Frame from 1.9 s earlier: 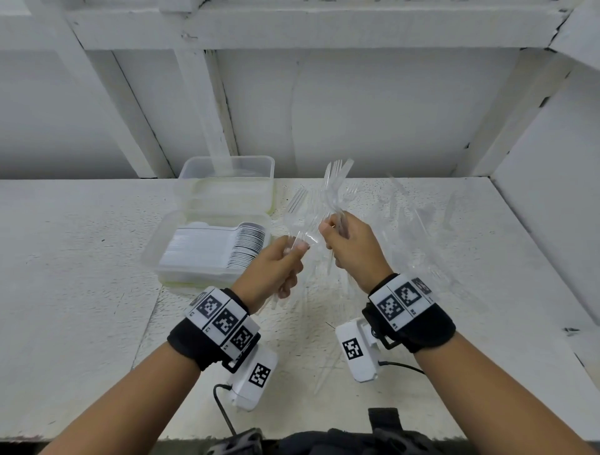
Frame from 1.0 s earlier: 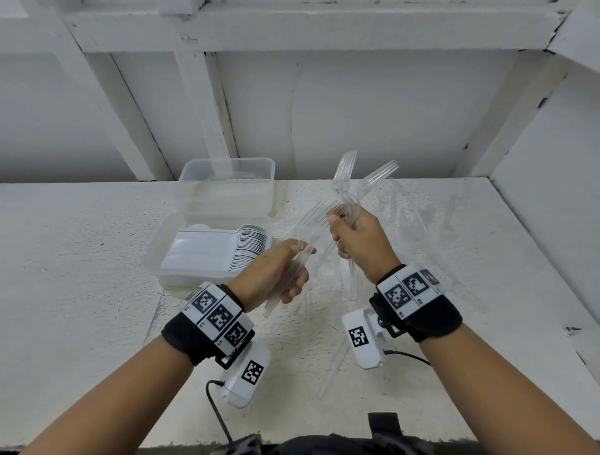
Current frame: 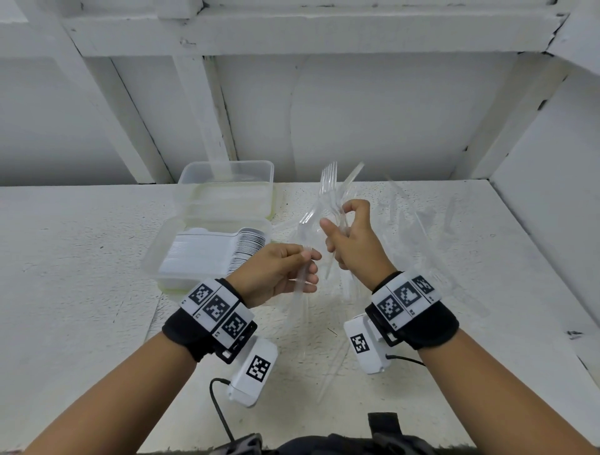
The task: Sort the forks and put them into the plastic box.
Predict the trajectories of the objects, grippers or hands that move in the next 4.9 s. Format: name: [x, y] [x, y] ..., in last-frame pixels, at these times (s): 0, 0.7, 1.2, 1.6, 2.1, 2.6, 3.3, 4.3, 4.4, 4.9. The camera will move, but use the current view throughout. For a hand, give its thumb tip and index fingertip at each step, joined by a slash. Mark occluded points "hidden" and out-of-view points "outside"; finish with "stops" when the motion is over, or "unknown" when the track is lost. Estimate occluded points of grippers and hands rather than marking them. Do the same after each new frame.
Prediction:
bunch of clear plastic forks: [335, 208] [313, 241] [304, 255] [300, 255] [305, 261] [303, 266] [299, 273] [217, 184] [210, 176] [214, 178]
left hand: [311, 251]/[323, 258] [305, 240]/[319, 245] [304, 244]/[314, 252] [301, 242]/[310, 248] [307, 253]/[318, 258] [308, 247]/[323, 256] [314, 259]/[327, 268] [230, 178]/[240, 177] [222, 170]/[237, 171] [170, 164]/[170, 173]
right hand: [322, 217]/[337, 210] [316, 234]/[307, 237] [304, 241]/[301, 236] [312, 237]/[306, 231] [310, 231]/[318, 213] [309, 231]/[312, 228] [305, 217]/[313, 220] [233, 204]/[238, 174] [227, 195]/[229, 173] [234, 178]/[235, 176]

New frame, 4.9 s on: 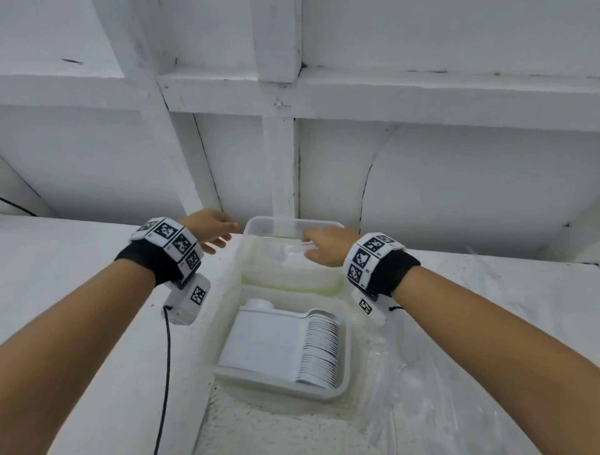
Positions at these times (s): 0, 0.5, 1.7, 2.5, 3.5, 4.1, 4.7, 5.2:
bunch of clear plastic forks: [284, 244] [275, 259] hidden hidden hidden hidden hidden hidden
left hand: [239, 225]/[236, 232] [243, 243]/[248, 244] [417, 252]/[414, 253] [433, 297]/[419, 281] [453, 351]/[432, 345] [418, 345]/[424, 336] [420, 357]/[419, 367] [439, 380]/[423, 387]
right hand: [308, 247]/[305, 241] [298, 271]/[296, 258] [460, 266]/[448, 260] [495, 282]/[479, 267] [509, 282]/[502, 293] [507, 340]/[502, 343] [476, 340]/[496, 355] [502, 354]/[487, 352]

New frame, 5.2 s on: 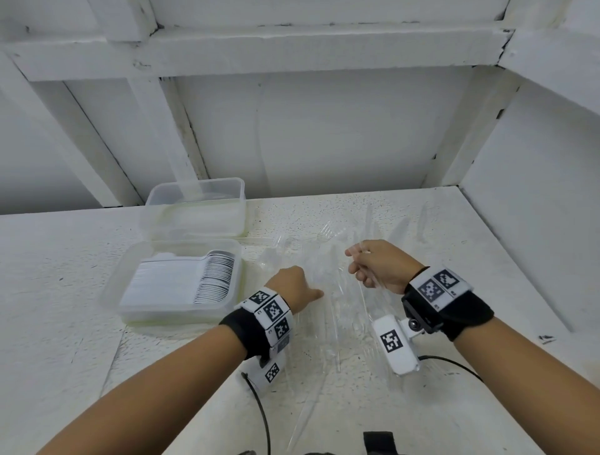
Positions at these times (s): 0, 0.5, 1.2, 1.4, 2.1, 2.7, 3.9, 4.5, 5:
bunch of clear plastic forks: [364, 263] [357, 286] [341, 278] [357, 283] [363, 255] [331, 229] [326, 217] stops
few clear plastic forks: hidden [285, 262] [282, 267] [293, 284] [302, 272] [290, 264] [272, 242] [287, 252] [287, 261]
left hand: [320, 288]/[300, 292] [285, 273]/[292, 272] [284, 285]/[283, 287] [310, 289]/[297, 297] [306, 285]/[294, 286] [299, 280]/[292, 284] [269, 247]/[282, 257] [283, 245]/[291, 254] [283, 250]/[296, 262]
right hand: [356, 254]/[347, 255] [345, 284]/[348, 287] [331, 288]/[342, 296] [351, 278]/[347, 293] [349, 260]/[346, 264] [311, 237]/[308, 242] [306, 226]/[310, 232] [296, 226]/[300, 228] [296, 230]/[301, 229]

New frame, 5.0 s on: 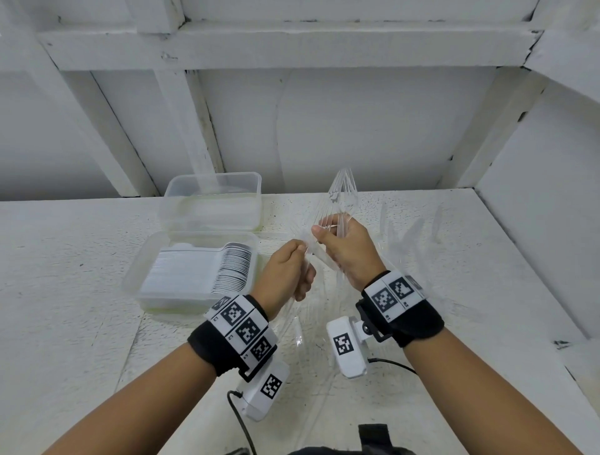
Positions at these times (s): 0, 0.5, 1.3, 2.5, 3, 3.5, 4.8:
bunch of clear plastic forks: [342, 212] [333, 244] [323, 201] [317, 224] [315, 225] [307, 230] [299, 254]
few clear plastic forks: [306, 255] [310, 284] [277, 255] [292, 265] [287, 242] hidden hidden
left hand: [302, 244]/[315, 256] [312, 260]/[323, 275] [280, 249]/[282, 258] [292, 242]/[300, 250] [290, 240]/[301, 248] [305, 241]/[310, 242] [306, 254]/[313, 255]
right hand: [315, 225]/[321, 224] [312, 257]/[315, 261] [314, 215]/[322, 221] [293, 240]/[297, 246] [311, 232]/[301, 230] [308, 232]/[304, 229] [304, 240]/[305, 247]

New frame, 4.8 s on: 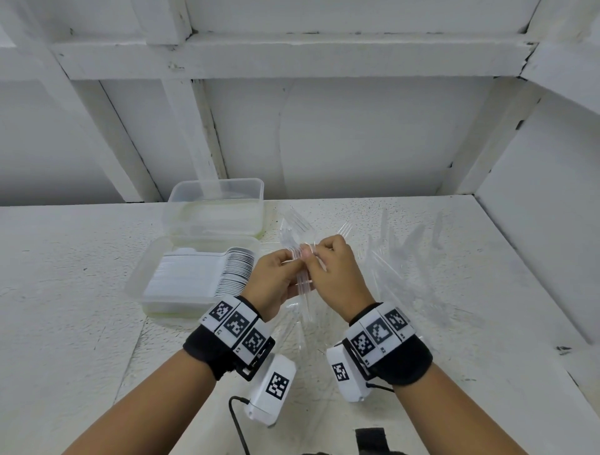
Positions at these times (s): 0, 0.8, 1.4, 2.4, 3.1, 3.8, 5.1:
bunch of clear plastic forks: [302, 258] [297, 254] [253, 228] [203, 197] [201, 221] hidden hidden
left hand: [309, 258]/[315, 260] [308, 253]/[313, 251] [266, 223]/[267, 220] [172, 198]/[170, 204] [175, 200]/[175, 207] [191, 196]/[200, 196] [285, 342]/[293, 323]
right hand: [306, 244]/[307, 252] [303, 240]/[301, 242] [262, 238]/[269, 219] [224, 194]/[223, 190] [224, 210]/[213, 217] [263, 225]/[253, 221] [348, 339]/[354, 334]

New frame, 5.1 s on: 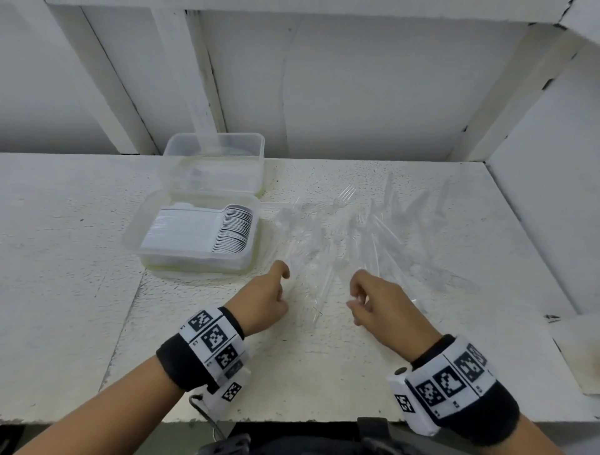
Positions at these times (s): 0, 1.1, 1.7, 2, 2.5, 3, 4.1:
bunch of clear plastic forks: hidden [365, 283] [382, 257] [380, 256] [361, 256] [360, 254] [370, 249]
few clear plastic forks: hidden [292, 264] [312, 274] [301, 272] [289, 235] [290, 233] [304, 241]
left hand: [282, 298]/[290, 281] [299, 267]/[297, 273] [320, 282]/[307, 291] [316, 276]/[311, 278] [306, 250]/[307, 252] [301, 237]/[299, 249] [313, 263]/[299, 268]
right hand: [343, 298]/[350, 293] [353, 262]/[357, 277] [371, 251]/[360, 254] [370, 260]/[361, 261] [339, 251]/[357, 258] [342, 261]/[357, 262] [363, 250]/[355, 245]

